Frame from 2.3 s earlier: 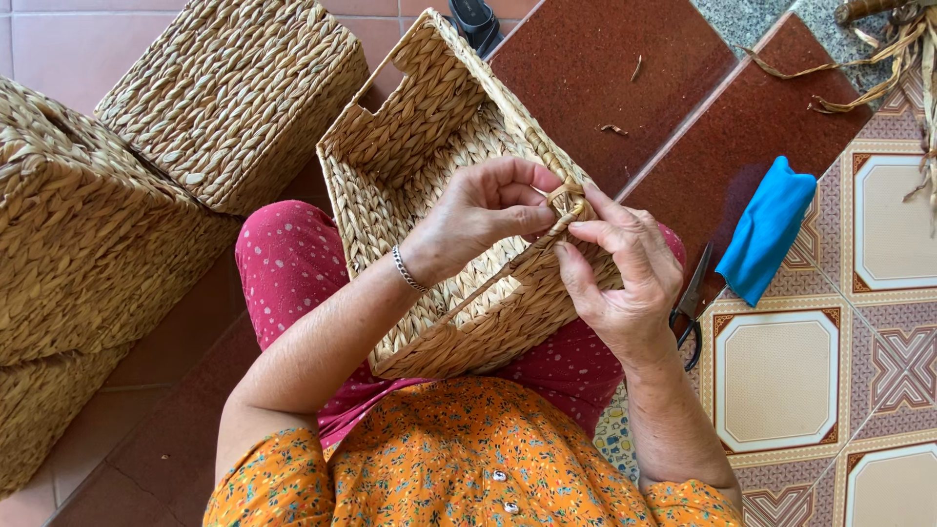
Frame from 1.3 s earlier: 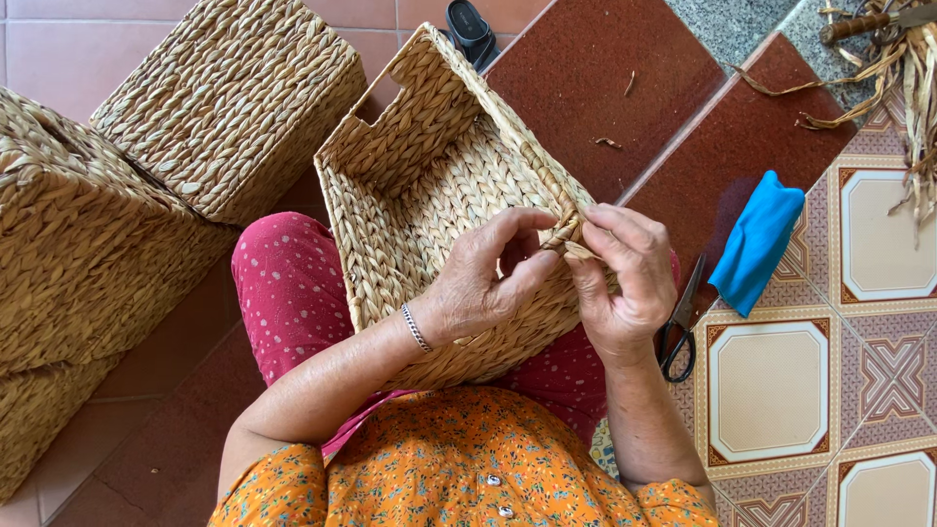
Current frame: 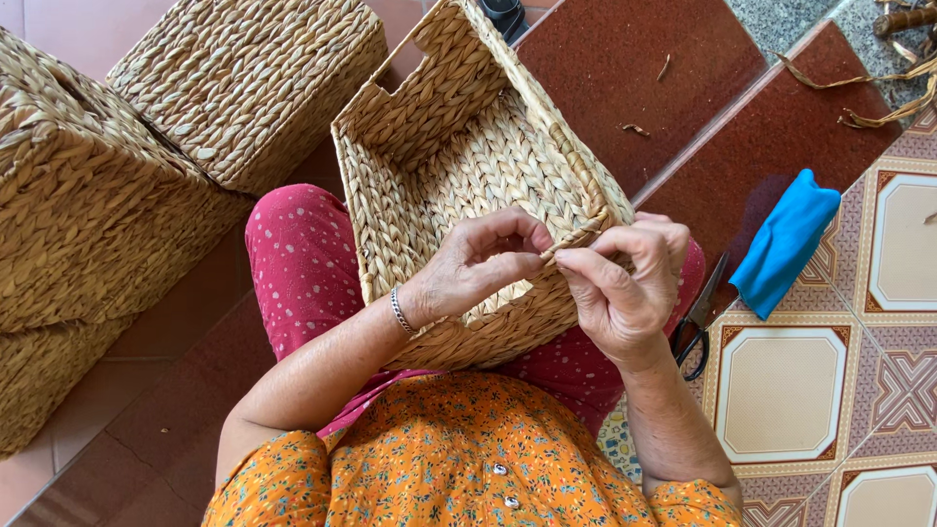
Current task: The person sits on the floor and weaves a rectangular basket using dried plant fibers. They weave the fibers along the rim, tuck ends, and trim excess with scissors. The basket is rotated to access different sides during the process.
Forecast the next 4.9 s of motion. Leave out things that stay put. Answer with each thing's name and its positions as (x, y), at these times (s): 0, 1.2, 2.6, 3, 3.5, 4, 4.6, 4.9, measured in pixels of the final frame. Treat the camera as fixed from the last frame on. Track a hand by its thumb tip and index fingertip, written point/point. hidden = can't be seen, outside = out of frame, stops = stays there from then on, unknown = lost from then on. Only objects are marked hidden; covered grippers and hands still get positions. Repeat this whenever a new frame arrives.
rectangular woven basket with handle slots: (468, 183) (471, 192) (495, 144) (477, 146) (467, 157) (479, 195) (463, 189) (485, 179)
black-handled scissors: (695, 318) (695, 318) (695, 318) (695, 318) (695, 318) (695, 318) (709, 311) (733, 337)
left hand: (534, 260)/(544, 248) (563, 266)/(571, 226) (441, 260)/(442, 240) (423, 273)/(426, 269) (414, 279)/(409, 264) (389, 272)/(387, 268) (373, 271)/(374, 262) (392, 269)/(391, 260)
right hand: (551, 261)/(562, 254) (595, 244)/(606, 243) (448, 253)/(454, 247) (431, 276)/(438, 268) (421, 275)/(418, 260) (754, 307)/(757, 299) (670, 328)/(695, 332) (779, 349)/(789, 348)

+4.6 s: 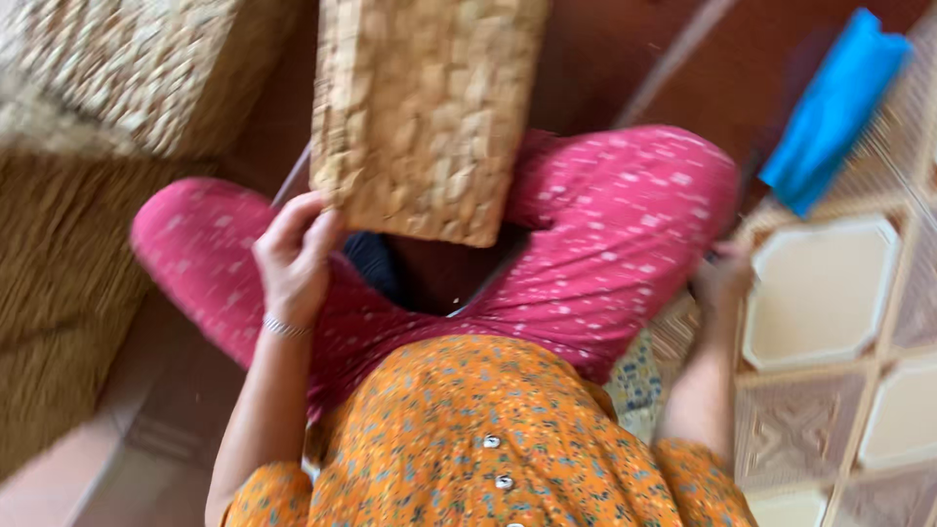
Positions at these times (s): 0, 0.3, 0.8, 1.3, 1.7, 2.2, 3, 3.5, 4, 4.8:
rectangular woven basket with handle slots: (425, 105) (445, 91) (412, 88) (398, 81) (403, 79) (409, 74) (409, 70) (418, 69) (413, 64) (416, 73)
black-handled scissors: (723, 234) (794, 274) (373, 288) (337, 281) (318, 284) (284, 292) (327, 282) (344, 268) (354, 245) (431, 210)
left hand: (332, 218)/(332, 207) (353, 213)/(352, 202) (344, 220)/(340, 208) (348, 221)/(341, 195) (364, 231)/(341, 189) (369, 226)/(345, 192) (333, 212)/(331, 178) (342, 185)/(355, 176) (335, 159)/(320, 137) (331, 144)/(346, 154)
right hand: (685, 240)/(714, 243) (809, 264)/(822, 262) (523, 296)/(491, 259) (502, 279)/(463, 248) (494, 280)/(452, 248) (463, 273)/(426, 248) (483, 281)/(453, 244) (467, 274)/(435, 241) (480, 249)/(453, 211) (534, 230)/(523, 177)

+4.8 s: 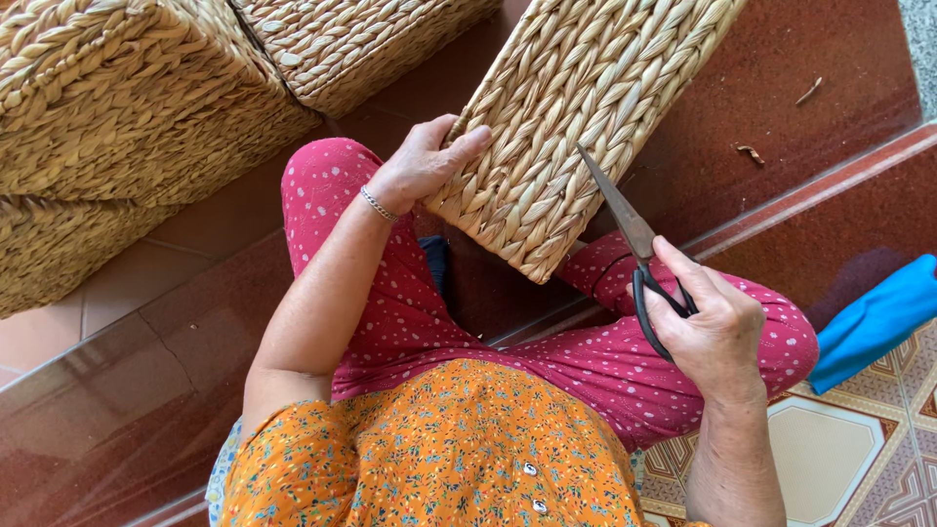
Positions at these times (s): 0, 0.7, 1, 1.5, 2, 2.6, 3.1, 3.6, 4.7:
rectangular woven basket with handle slots: (583, 110) (602, 109) (596, 113) stops
black-handled scissors: (641, 242) (601, 253) (567, 255) (561, 262) (564, 244) (557, 255) (561, 244) (564, 252) (564, 266)
left hand: (481, 137)/(479, 149) (473, 134)/(493, 146) (474, 185)/(489, 148) (476, 190)/(487, 127) (471, 192)/(487, 133) (471, 191)/(485, 129) (472, 191)/(486, 130) (473, 192)/(487, 130) (471, 186)/(484, 123)
right hand: (642, 287)/(660, 239) (587, 306)/(630, 251) (564, 305)/(591, 249) (567, 309)/(577, 257) (572, 293)/(582, 237) (569, 298)/(575, 248) (566, 292)/(578, 239) (562, 296)/(588, 242) (561, 309)/(581, 255)

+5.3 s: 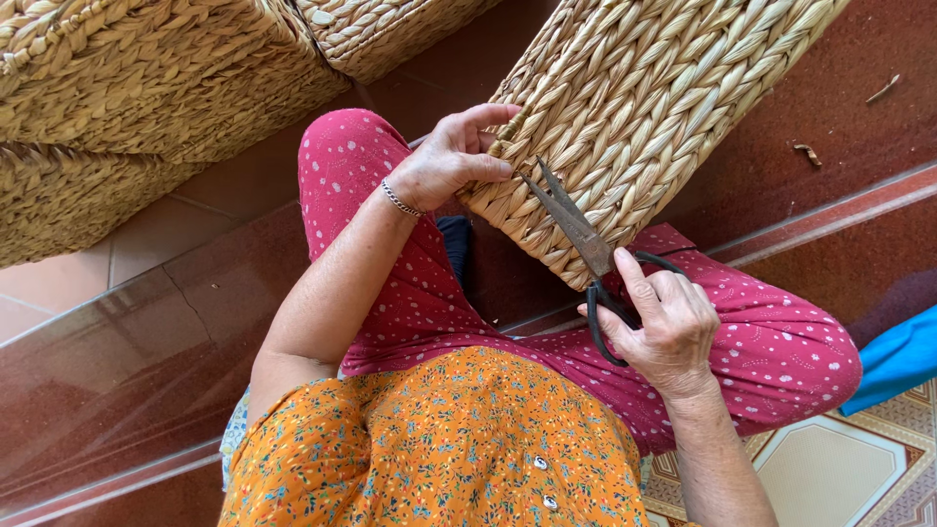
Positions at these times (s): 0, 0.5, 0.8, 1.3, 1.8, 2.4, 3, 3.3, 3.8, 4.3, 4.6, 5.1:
rectangular woven basket with handle slots: (644, 111) (645, 111) (643, 113) (628, 114) (602, 129) (627, 106) (668, 104) (730, 95) (762, 146) (735, 163) (762, 184) (745, 143)
black-handled scissors: (594, 253) (591, 245) (581, 247) (666, 277) (690, 276) (643, 286) outside outside outside outside outside outside
left hand: (508, 170)/(523, 113) (510, 174)/(527, 115) (511, 174)/(526, 115) (508, 165)/(519, 110) (507, 150)/(510, 121) (498, 109)/(505, 128) (574, 105)/(567, 129) (622, 183)/(616, 171) (579, 263)/(591, 235) (518, 182)/(525, 173) (507, 179)/(526, 111) (503, 168)/(496, 80)
right hand: (587, 307)/(619, 252) (591, 300)/(607, 245) (585, 295)/(598, 243) (655, 336)/(671, 273) (676, 316)/(699, 269) (626, 326)/(664, 283) (925, 423)/outside outside outside outside outside outside

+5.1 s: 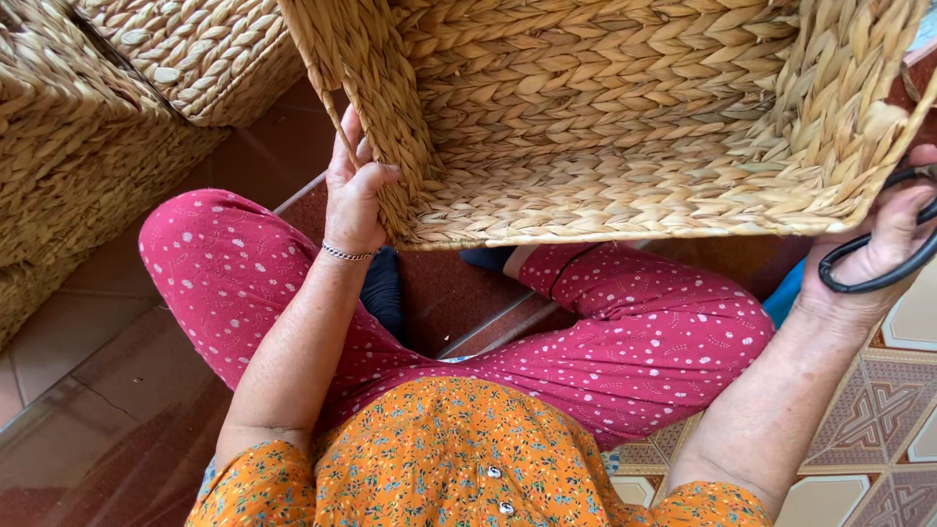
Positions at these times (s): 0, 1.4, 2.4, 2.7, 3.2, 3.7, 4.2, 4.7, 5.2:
rectangular woven basket with handle slots: (600, 102) (597, 119) (594, 125) (593, 127) (560, 116) (555, 108) (608, 109) (594, 106) (560, 88)
black-handled scissors: (900, 220) (581, 228) (594, 223) (589, 224) (791, 208) (788, 276) (887, 282) (687, 133) (600, 134)
left hand: (389, 176)/(361, 91) (415, 185)/(384, 105) (419, 184)/(390, 106) (420, 186)/(391, 107) (406, 179)/(383, 114) (409, 166)/(397, 112) (423, 183)/(428, 177) (409, 192)/(417, 202) (469, 102)/(482, 98)
right hand: (918, 201)/(908, 164) (586, 259)/(593, 219) (593, 256)/(605, 210) (588, 254)/(599, 219) (767, 218)/(797, 184) (767, 272)/(785, 279) (894, 240)/(899, 230) (662, 160)/(708, 134) (574, 184)/(625, 135)

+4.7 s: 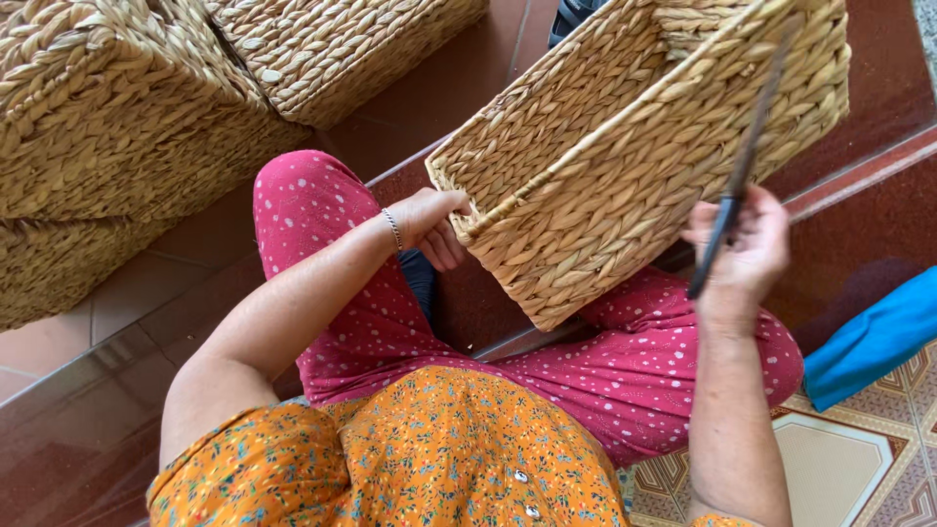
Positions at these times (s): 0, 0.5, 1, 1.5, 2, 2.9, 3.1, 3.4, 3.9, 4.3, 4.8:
rectangular woven basket with handle slots: (644, 154) (622, 131) (639, 143) (622, 148) (586, 127) (583, 101) (598, 115) (634, 105) (617, 110) (639, 109) (683, 112)
black-handled scissors: (736, 183) (660, 172) (645, 223) (749, 214) (924, 328) (784, 301) (788, 311) stops
left hand: (462, 207)/(465, 218) (538, 132)/(548, 131) (555, 158)/(569, 146) (532, 139)/(546, 129) (485, 103)/(489, 121) (477, 83)/(476, 102) (498, 106)/(486, 121) (562, 167)/(532, 159) (503, 156)/(473, 106) (489, 159)/(488, 110) (494, 148)/(498, 113)
right hand: (706, 208)/(750, 191) (624, 217)/(677, 180) (612, 263)/(672, 215) (696, 228)/(752, 203) (860, 332)/(894, 330) (760, 329)/(772, 328) (805, 335)/(824, 337) (737, 250)/(750, 225) (630, 188)/(622, 187) (642, 208)/(664, 181) (701, 222)/(737, 195)

